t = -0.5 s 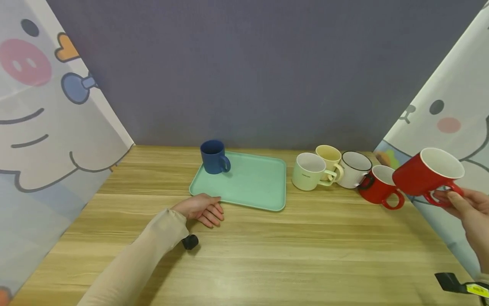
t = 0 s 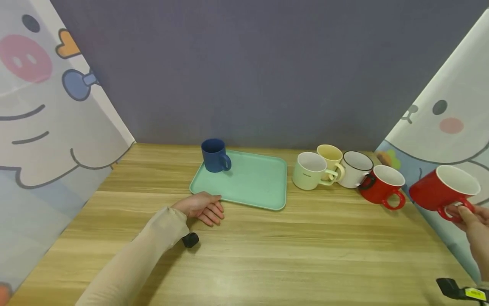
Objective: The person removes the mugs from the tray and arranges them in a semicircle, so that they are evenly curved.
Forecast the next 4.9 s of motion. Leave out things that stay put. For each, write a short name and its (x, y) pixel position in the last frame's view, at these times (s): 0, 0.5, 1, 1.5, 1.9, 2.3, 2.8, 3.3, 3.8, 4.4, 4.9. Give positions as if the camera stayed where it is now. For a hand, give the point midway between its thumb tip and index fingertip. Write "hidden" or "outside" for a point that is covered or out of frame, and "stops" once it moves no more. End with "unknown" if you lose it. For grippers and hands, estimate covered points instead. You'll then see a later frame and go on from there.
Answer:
red mug with white interior: (443, 190) (425, 202) (416, 208) (403, 208) stops
right hand: (468, 207) (445, 219) (434, 228) (424, 228) (434, 227) (443, 204) (347, 185) (279, 184) (246, 175) (223, 160) (219, 159)

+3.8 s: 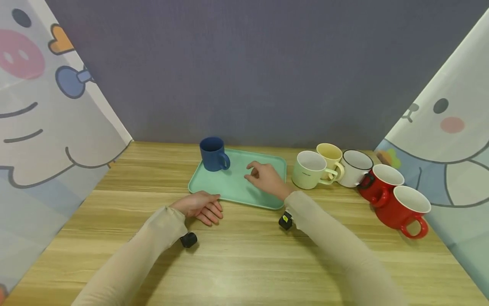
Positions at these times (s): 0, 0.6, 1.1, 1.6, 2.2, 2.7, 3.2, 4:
dark blue mug: (213, 154) (213, 154) (212, 154) (215, 157) (232, 156) (250, 167) (275, 181) hidden
right hand: (245, 174) (222, 159) (218, 158) (223, 160) (244, 160) (266, 173) (295, 189) unknown

